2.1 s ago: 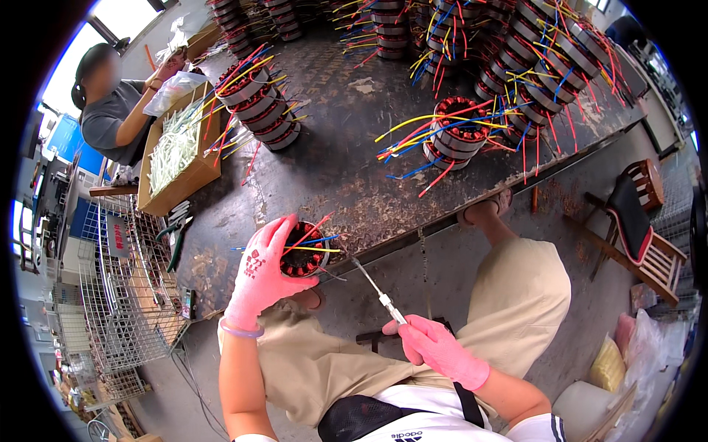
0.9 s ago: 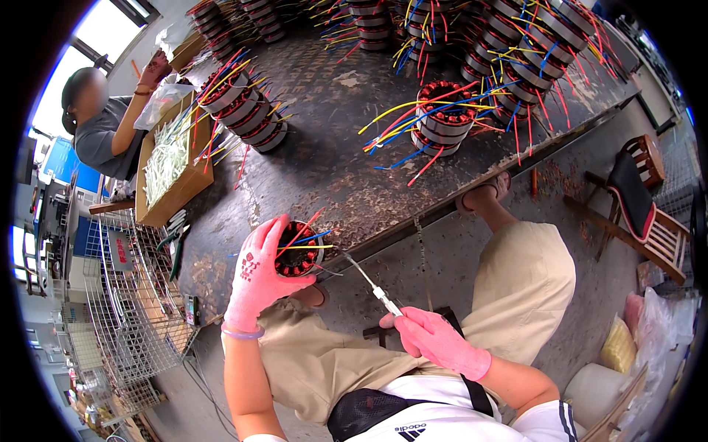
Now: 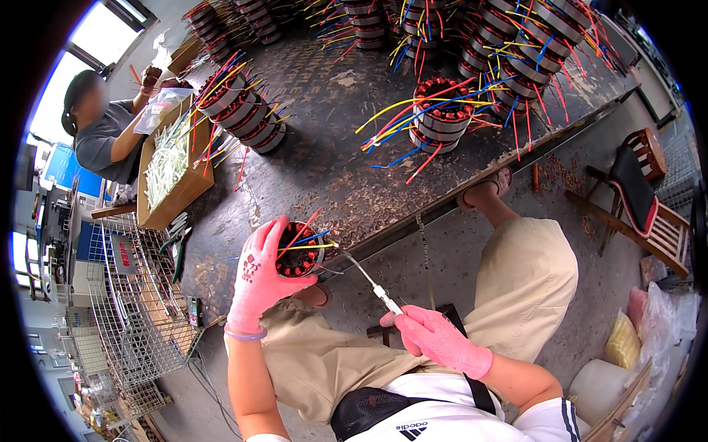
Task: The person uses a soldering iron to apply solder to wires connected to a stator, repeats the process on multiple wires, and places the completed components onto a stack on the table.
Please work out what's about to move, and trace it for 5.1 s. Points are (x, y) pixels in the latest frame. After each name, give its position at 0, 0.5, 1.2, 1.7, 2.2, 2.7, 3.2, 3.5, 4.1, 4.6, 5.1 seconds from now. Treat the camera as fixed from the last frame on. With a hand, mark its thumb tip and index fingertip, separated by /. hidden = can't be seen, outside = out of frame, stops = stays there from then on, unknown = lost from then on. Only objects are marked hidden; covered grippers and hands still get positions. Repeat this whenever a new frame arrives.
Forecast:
soldering torch with white handle: (382, 294) (381, 294) (381, 294) (382, 294) (409, 278) (434, 269) (392, 291) (388, 291) (387, 292) stops
right hand: (399, 319)/(384, 327) (399, 320)/(385, 328) (398, 319)/(384, 328) (399, 319)/(384, 328) (424, 303)/(408, 309) (451, 300)/(432, 301) (410, 315)/(394, 321) (406, 315)/(391, 323) stops

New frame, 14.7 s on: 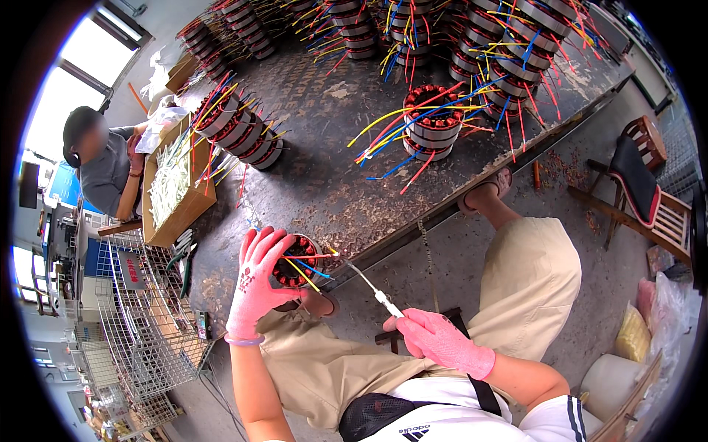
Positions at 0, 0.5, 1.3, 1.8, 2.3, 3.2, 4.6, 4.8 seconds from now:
wound stator with colored wires: (295, 261) (295, 261) (285, 270) (195, 242) (203, 102) stops
wound stator with colored wires: (434, 109) (434, 109) (434, 109) (434, 109) (434, 109) (434, 109) (433, 114) (415, 118)
soldering torch with white handle: (382, 298) (382, 299) (420, 280) (469, 249) (470, 227) (477, 249) (534, 242) (527, 245)
left hand: (299, 294)/(291, 237) (300, 293)/(290, 236) (304, 302)/(282, 245) (246, 263)/(196, 186) (221, 109)/(201, 84) (218, 122)/(175, 93) (446, 143)/(415, 82) (435, 153)/(397, 84)
right hand: (401, 322)/(388, 331) (400, 321)/(388, 332) (437, 308)/(421, 315) (486, 278)/(462, 284) (487, 256)/(463, 261) (496, 278)/(470, 285) (546, 273)/(515, 272) (539, 276)/(510, 277)

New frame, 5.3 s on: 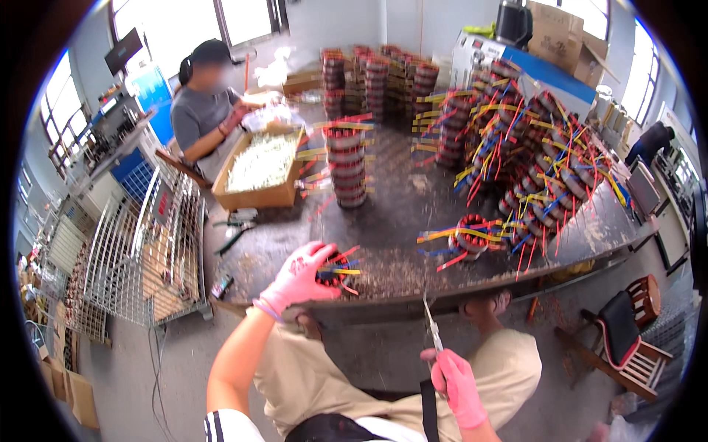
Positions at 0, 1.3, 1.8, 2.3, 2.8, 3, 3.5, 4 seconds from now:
soldering torch with white handle: (435, 331) (427, 339) (432, 338) (431, 339) (424, 340) (420, 337) (414, 336) (406, 343)
left hand: (335, 292)/(332, 244) (312, 309)/(298, 312) (312, 303)/(303, 312) (314, 296)/(323, 309) (310, 295)/(317, 299) (310, 294)/(317, 301) (307, 294)/(320, 247) (344, 295)/(341, 246)
right hand: (444, 353)/(423, 358) (434, 361)/(416, 364) (437, 362)/(419, 362) (436, 363)/(418, 363) (427, 363)/(410, 362) (424, 361)/(406, 361) (417, 360)/(399, 361) (412, 364)/(399, 367)

